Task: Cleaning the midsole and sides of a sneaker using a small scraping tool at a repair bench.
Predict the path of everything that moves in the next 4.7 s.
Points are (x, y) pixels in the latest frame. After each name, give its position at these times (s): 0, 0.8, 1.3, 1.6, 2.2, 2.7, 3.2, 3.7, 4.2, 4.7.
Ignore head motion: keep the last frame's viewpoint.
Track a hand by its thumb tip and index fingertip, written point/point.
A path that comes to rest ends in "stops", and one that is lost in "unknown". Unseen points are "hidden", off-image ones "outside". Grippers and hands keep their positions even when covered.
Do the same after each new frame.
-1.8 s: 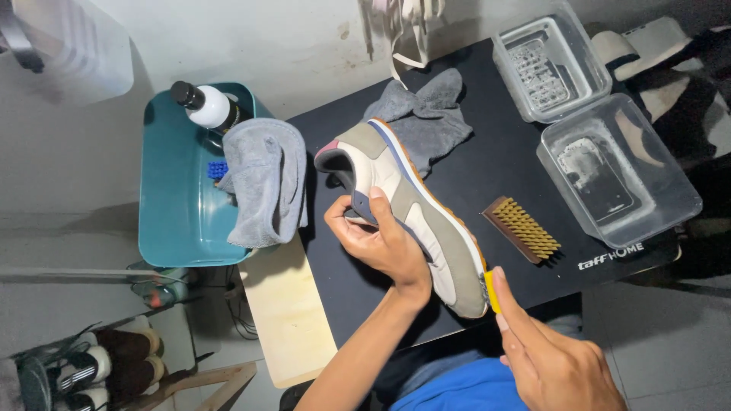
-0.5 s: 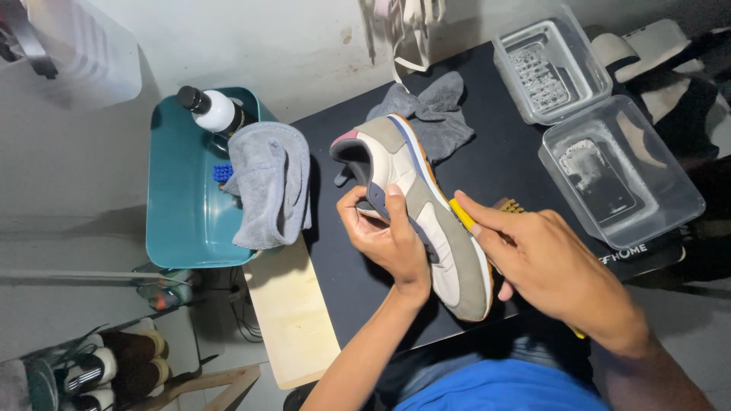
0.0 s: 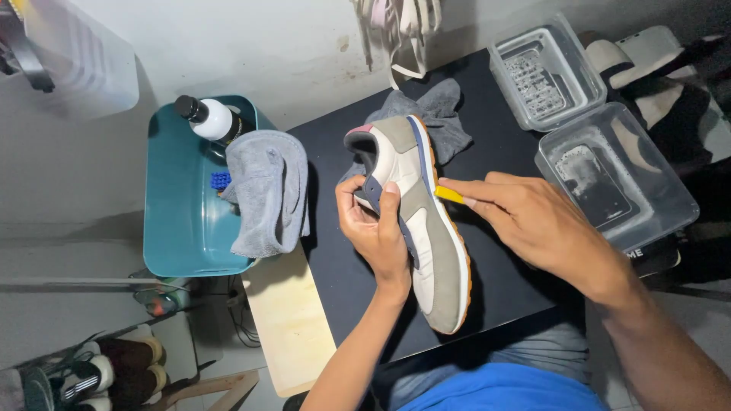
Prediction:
small yellow-handled brush: (480, 205) (476, 209) (500, 268) (505, 233) (502, 259) (513, 287) (521, 328) (525, 333) (513, 284) (495, 272)
left hand: (388, 186)/(373, 185) (387, 186)/(372, 185) (384, 187)/(368, 188) (384, 189)/(368, 188) (376, 192)/(360, 192) (377, 192)/(363, 192) (373, 192)/(359, 192) (373, 192)/(359, 192) (374, 189)/(362, 194) (380, 190)/(365, 191)
right hand: (471, 203)/(442, 183) (467, 215)/(451, 192) (495, 282)/(475, 257) (469, 224)/(474, 224) (478, 256)/(484, 256) (489, 290)/(491, 282) (487, 327)/(483, 316) (481, 344)/(474, 330) (489, 312)/(461, 317) (472, 300)/(461, 319)

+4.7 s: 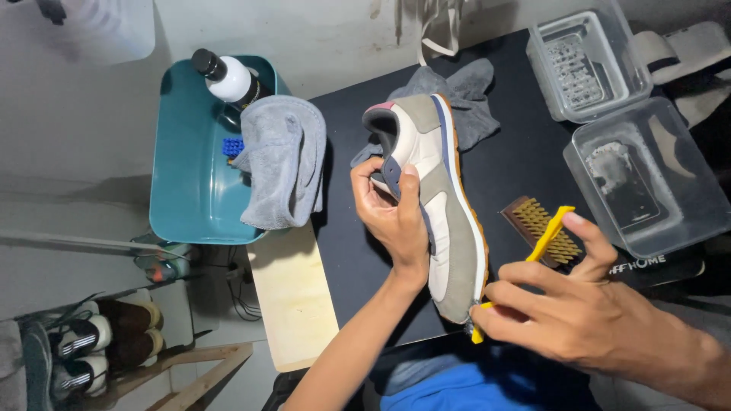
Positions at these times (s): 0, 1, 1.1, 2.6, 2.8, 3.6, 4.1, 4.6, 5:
small yellow-handled brush: (528, 265) (534, 210) (529, 213) (549, 202) (532, 219) (531, 282) (558, 275) (549, 258) (567, 205)
right hand: (500, 293)/(485, 311) (526, 243)/(493, 258) (507, 260)/(487, 267) (545, 196)/(539, 188) (524, 223)/(511, 211) (518, 292)/(498, 265) (533, 285)/(498, 266) (537, 288)/(485, 281) (544, 232)/(502, 242)

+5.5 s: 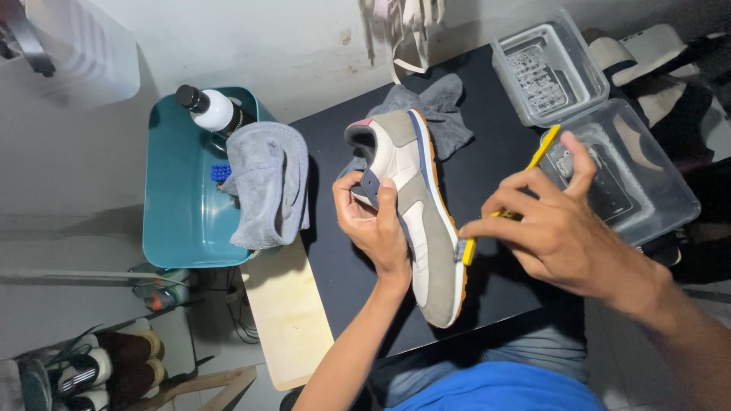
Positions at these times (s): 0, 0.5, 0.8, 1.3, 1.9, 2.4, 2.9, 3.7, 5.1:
small yellow-handled brush: (512, 192) (489, 235) (498, 225) (508, 235) (510, 270) (508, 289) (520, 291) (511, 228) (474, 193)
right hand: (505, 227)/(465, 235) (476, 237)/(467, 224) (488, 224)/(480, 219) (486, 229)/(488, 238) (486, 265)/(485, 267) (487, 290)/(479, 287) (480, 312)/(464, 299) (496, 251)/(464, 266) (471, 189)/(485, 199)

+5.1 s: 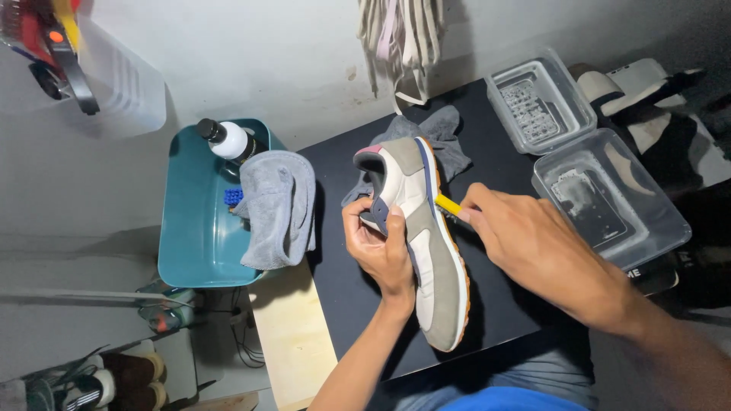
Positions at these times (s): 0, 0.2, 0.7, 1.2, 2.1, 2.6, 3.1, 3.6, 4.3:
small yellow-handled brush: (468, 217) (466, 240) (467, 233) (466, 234) (448, 168) (454, 185) (440, 164) (503, 298) (504, 276)
right hand: (465, 214)/(478, 223) (461, 237)/(480, 250) (469, 223)/(468, 244) (467, 226)/(464, 243) (455, 154)/(469, 181) (462, 173)/(468, 196) (450, 152)/(452, 174) (492, 290)/(526, 301) (499, 265)/(522, 277)

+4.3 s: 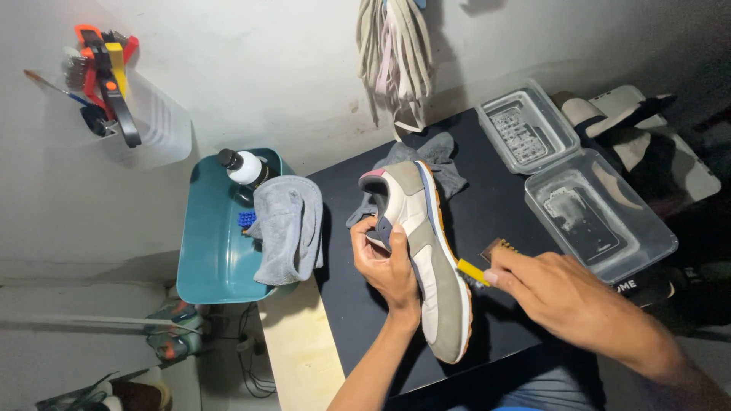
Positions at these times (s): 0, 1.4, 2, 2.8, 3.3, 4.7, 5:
small yellow-handled brush: (497, 285) (441, 199) (447, 223) (463, 255) (488, 273) (486, 294) (486, 261)
left hand: (394, 227)/(384, 224) (394, 226)/(381, 224) (392, 225)/(381, 224) (386, 227)/(376, 222) (384, 225)/(374, 222) stops
right hand: (492, 275)/(514, 285) (440, 184)/(457, 208) (451, 210)/(466, 236) (459, 251)/(479, 270) (478, 264)/(498, 280) (487, 304)/(455, 324) (483, 280)/(454, 293)

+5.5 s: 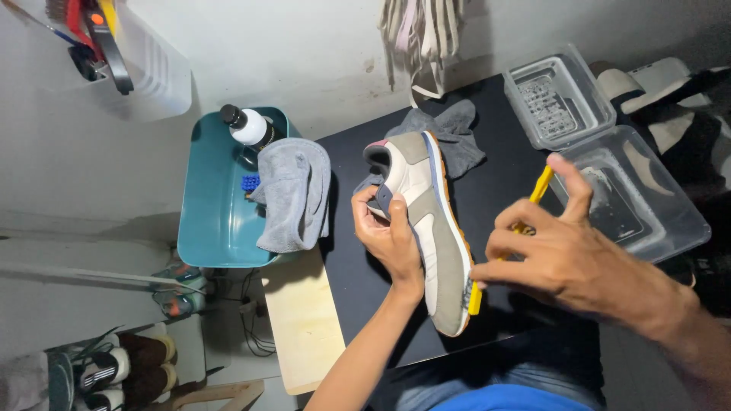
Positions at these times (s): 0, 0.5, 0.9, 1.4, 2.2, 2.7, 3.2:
small yellow-handled brush: (512, 235) (514, 215) (505, 210) (535, 240) (519, 309) (533, 217) (513, 142)
right hand: (501, 259)/(473, 272) (505, 242)/(477, 251) (516, 249)/(473, 245) (497, 237)/(506, 241) (507, 302)/(521, 315) (531, 210)/(530, 226) (520, 174)/(518, 104)

